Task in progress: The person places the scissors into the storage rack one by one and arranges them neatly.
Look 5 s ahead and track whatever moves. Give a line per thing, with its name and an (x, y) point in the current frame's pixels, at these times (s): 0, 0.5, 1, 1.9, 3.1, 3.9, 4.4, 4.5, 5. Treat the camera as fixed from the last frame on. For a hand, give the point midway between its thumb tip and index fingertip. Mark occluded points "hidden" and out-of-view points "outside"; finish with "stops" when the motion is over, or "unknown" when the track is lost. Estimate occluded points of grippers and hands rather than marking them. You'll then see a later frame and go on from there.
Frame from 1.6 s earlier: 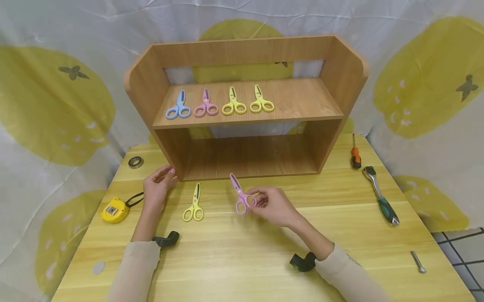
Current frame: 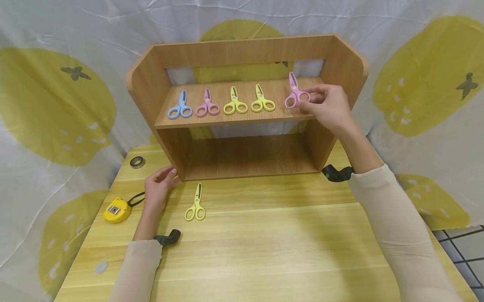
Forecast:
right hand: (296, 98) (289, 99) (288, 102) (293, 120) (214, 200) (195, 212) (192, 215) (192, 215) (198, 210)

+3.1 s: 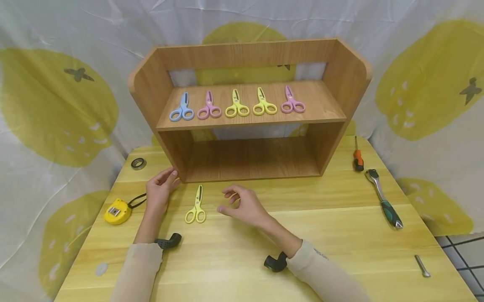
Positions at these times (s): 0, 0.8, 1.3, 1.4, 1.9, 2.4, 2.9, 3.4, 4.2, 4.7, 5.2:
yellow scissors: (197, 207) (197, 207) (197, 207) (197, 207) (201, 205) (209, 203) (226, 189) (266, 151) (320, 96) (317, 97) (316, 100)
right hand: (215, 202) (196, 214) (193, 217) (193, 217) (199, 212) (209, 208) (229, 196) (270, 160) (322, 102) (320, 98) (318, 100)

